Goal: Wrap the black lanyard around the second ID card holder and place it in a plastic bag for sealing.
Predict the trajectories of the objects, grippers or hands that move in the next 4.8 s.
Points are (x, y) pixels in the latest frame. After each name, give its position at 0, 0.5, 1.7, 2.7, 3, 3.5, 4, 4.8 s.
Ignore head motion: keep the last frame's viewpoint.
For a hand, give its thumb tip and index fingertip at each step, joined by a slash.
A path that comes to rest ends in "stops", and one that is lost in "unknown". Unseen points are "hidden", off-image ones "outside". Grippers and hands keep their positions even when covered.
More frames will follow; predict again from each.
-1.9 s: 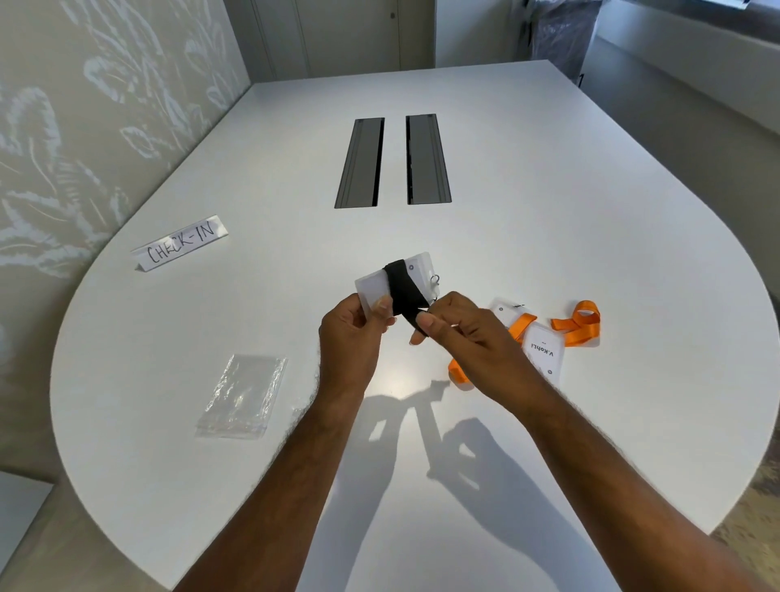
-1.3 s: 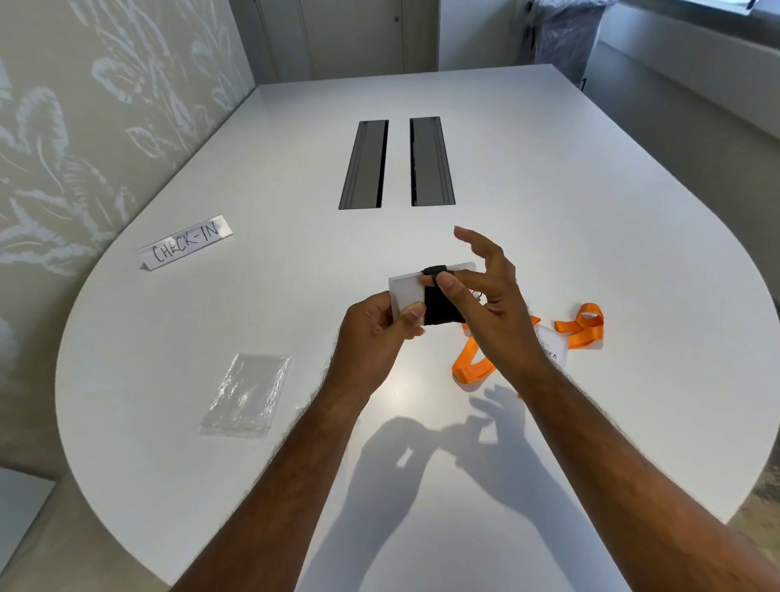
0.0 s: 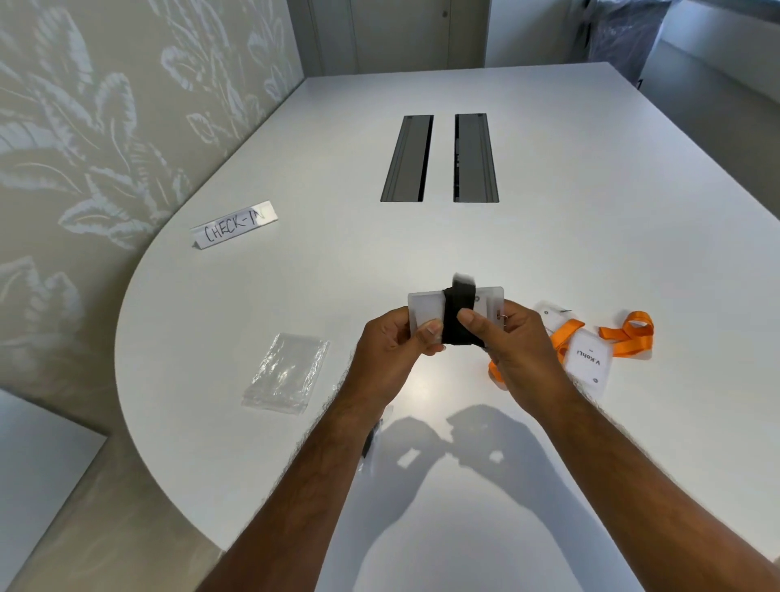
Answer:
ID card holder with black lanyard: (456, 315) (439, 330) (444, 344) (434, 364) (422, 375) (419, 381) (417, 379) (401, 359)
clear plastic zip bag: (286, 371) (286, 371) (286, 371) (286, 371) (286, 371) (285, 372) (286, 369) (343, 321)
left hand: (436, 321)/(439, 316) (416, 334)/(421, 327) (424, 340)/(425, 340) (294, 397)/(292, 370) (265, 407)/(271, 388) (271, 395)/(269, 394) (260, 385)/(265, 388) (329, 332)/(323, 338)
right hand: (466, 311)/(458, 299) (441, 312)/(442, 313) (456, 301)/(449, 318) (438, 352)/(435, 353) (428, 361)/(424, 361) (427, 367)/(421, 365) (423, 366)/(418, 363) (406, 344)/(409, 349)

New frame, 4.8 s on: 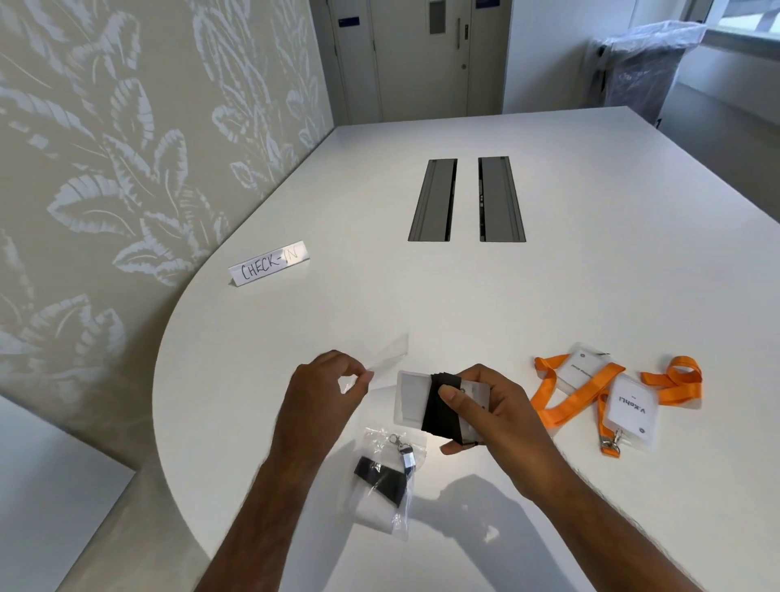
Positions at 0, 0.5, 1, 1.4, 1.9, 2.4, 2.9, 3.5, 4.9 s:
ID card holder with black lanyard: (440, 404) (462, 394) (477, 384) (486, 383) (491, 382) (509, 368) (512, 366) (508, 362) (490, 347)
clear plastic zip bag: (381, 364) (423, 337) (437, 343) (456, 336) (466, 330) (459, 328) (463, 325) (463, 329) (470, 327)
left hand: (365, 373)/(360, 379) (411, 366)/(400, 376) (431, 376)/(429, 369) (434, 359)/(427, 362) (439, 362)/(433, 371) (449, 369)/(449, 369) (455, 370)/(460, 361) (463, 376)/(473, 362) (481, 390)/(481, 370)
right hand: (446, 389)/(448, 393) (470, 378)/(473, 383) (489, 372)/(489, 375) (494, 370)/(501, 378) (497, 363)/(505, 376) (522, 349)/(522, 363) (531, 350)/(530, 359) (519, 353)/(523, 357) (510, 353)/(501, 346)

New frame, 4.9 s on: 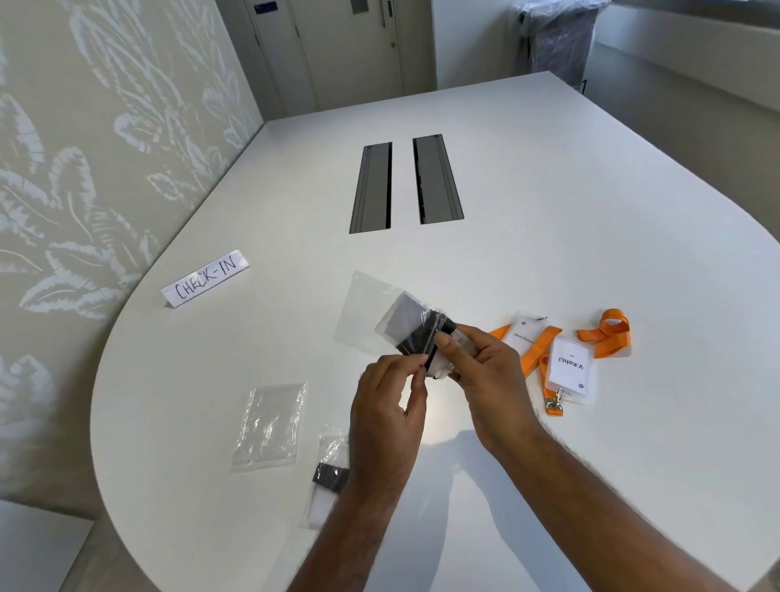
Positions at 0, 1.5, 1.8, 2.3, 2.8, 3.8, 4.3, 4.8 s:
ID card holder with black lanyard: (422, 334) (425, 338) (413, 353) (402, 378) (405, 386) (421, 382) stops
clear plastic zip bag: (388, 321) (409, 338) (423, 354) (410, 379) (406, 385) (422, 381) stops
left hand: (420, 378)/(417, 359) (447, 380)/(445, 374) (434, 366)/(423, 332) (434, 392)/(423, 365) (418, 356)/(406, 349) (407, 354)/(407, 353) (405, 359)/(401, 357) (396, 363)/(398, 357)
right hand: (440, 338)/(432, 332) (447, 342)/(442, 338) (437, 353)/(423, 346) (420, 372)/(431, 382) (441, 346)/(429, 335) (444, 346)/(444, 350) (447, 347)/(446, 350) (450, 350)/(449, 353)

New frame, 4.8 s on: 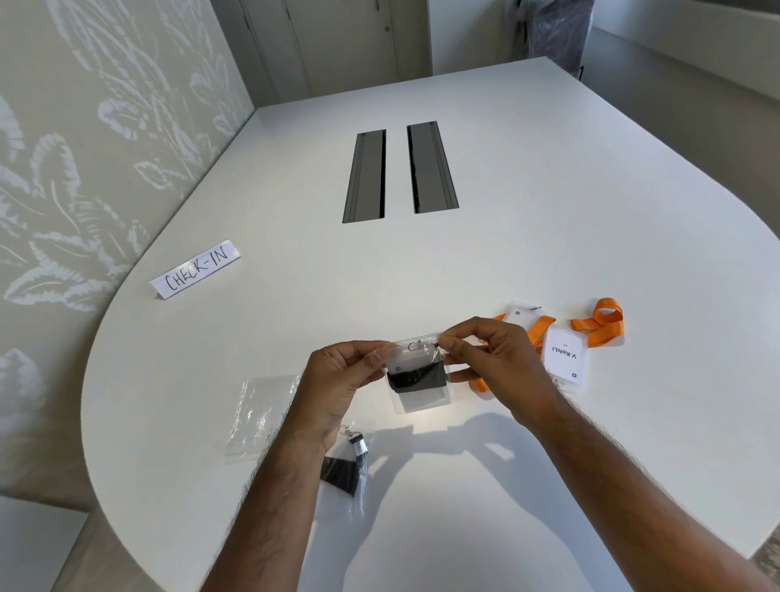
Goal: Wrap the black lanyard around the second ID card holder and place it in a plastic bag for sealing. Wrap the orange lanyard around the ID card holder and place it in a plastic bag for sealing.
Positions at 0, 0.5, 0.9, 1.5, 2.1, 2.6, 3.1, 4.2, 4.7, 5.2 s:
ID card holder with black lanyard: (417, 376) (415, 404) (401, 457) (394, 473) stops
clear plastic zip bag: (417, 376) (416, 409) (404, 468) (395, 487) (405, 485) stops
ID card holder with orange lanyard: (564, 356) (564, 356) (564, 356) (564, 356) (564, 356) (564, 356) (569, 354) (535, 291) (506, 310) (516, 349)
left hand: (389, 354)/(391, 348) (383, 370)/(387, 368) (376, 408)/(377, 413) (369, 423)/(369, 430) (397, 400)/(397, 391) (519, 371)/(510, 352) (579, 383)/(541, 343) (510, 314)/(510, 302) (465, 306)/(469, 287) (476, 341)/(485, 320)
right hand: (443, 341)/(442, 343) (443, 363)/(442, 369) (433, 419)/(434, 426) (428, 434)/(435, 445) (444, 403)/(448, 410) (557, 371)/(554, 358) (583, 380)/(583, 363) (532, 375)/(521, 384) (551, 344)/(529, 381) (555, 278)/(520, 280)

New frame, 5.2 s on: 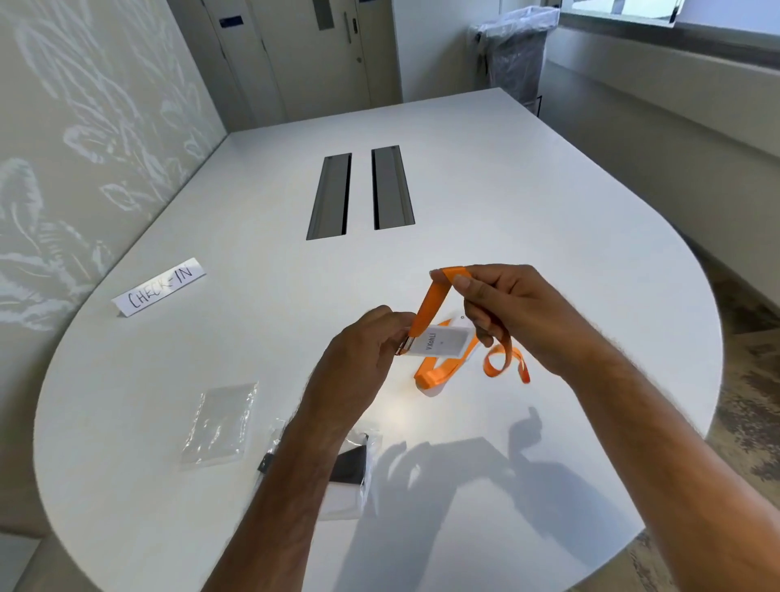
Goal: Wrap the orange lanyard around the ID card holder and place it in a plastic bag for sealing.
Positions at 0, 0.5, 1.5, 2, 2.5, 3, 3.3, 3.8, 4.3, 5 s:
ID card holder with orange lanyard: (436, 342) (422, 340) (403, 292) (364, 291) (391, 333) (410, 346) (404, 333) (408, 339) (392, 330) (374, 317)
left hand: (403, 336)/(413, 318) (373, 329)/(395, 316) (369, 294)/(374, 284) (331, 290)/(332, 289) (364, 319)/(365, 312) (370, 333)/(384, 321) (365, 325)/(374, 314) (371, 331)/(379, 321) (359, 320)/(363, 313) (339, 314)/(344, 304)
right hand: (461, 277)/(435, 280) (442, 342)/(413, 335) (428, 350)/(431, 355) (420, 365)/(416, 369) (406, 269)/(406, 281) (416, 287)/(410, 282) (416, 341)/(405, 326) (428, 309)/(422, 316) (411, 334)/(411, 300) (382, 342)/(371, 339)

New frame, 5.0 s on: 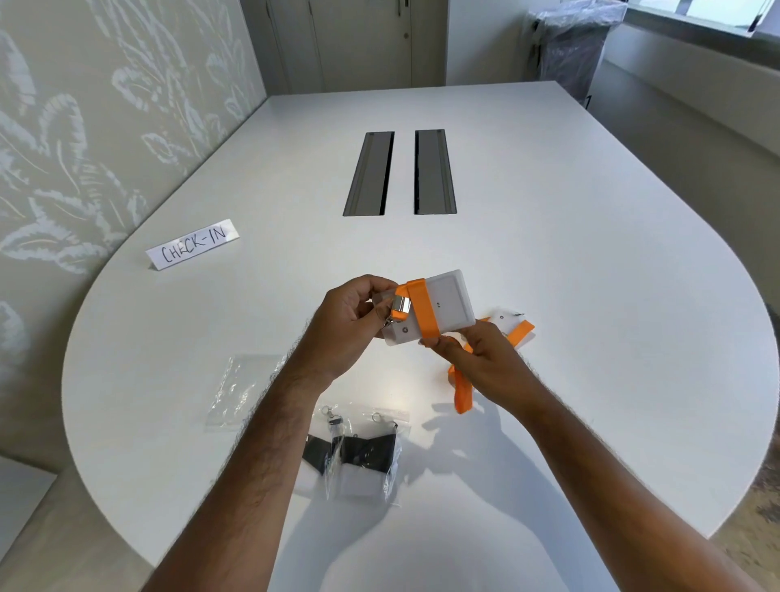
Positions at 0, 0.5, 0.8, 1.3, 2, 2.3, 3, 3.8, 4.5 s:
ID card holder with orange lanyard: (428, 306) (403, 292) (410, 303) (436, 334) (427, 325) (424, 321) (404, 310) (370, 327) (311, 348)
left hand: (393, 298)/(400, 289) (372, 286)/(371, 281) (380, 293)/(384, 284) (412, 315)/(420, 307) (393, 313)/(403, 300) (391, 311)/(397, 299) (371, 308)/(372, 301) (350, 349)/(350, 339) (228, 425)/(228, 407)
right hand: (432, 334)/(419, 328) (429, 346)/(427, 364) (443, 309)/(433, 336) (451, 284)/(446, 299) (434, 327)/(424, 325) (420, 354)/(421, 333) (408, 334)/(427, 315) (382, 331)/(374, 335) (323, 340)/(318, 341)

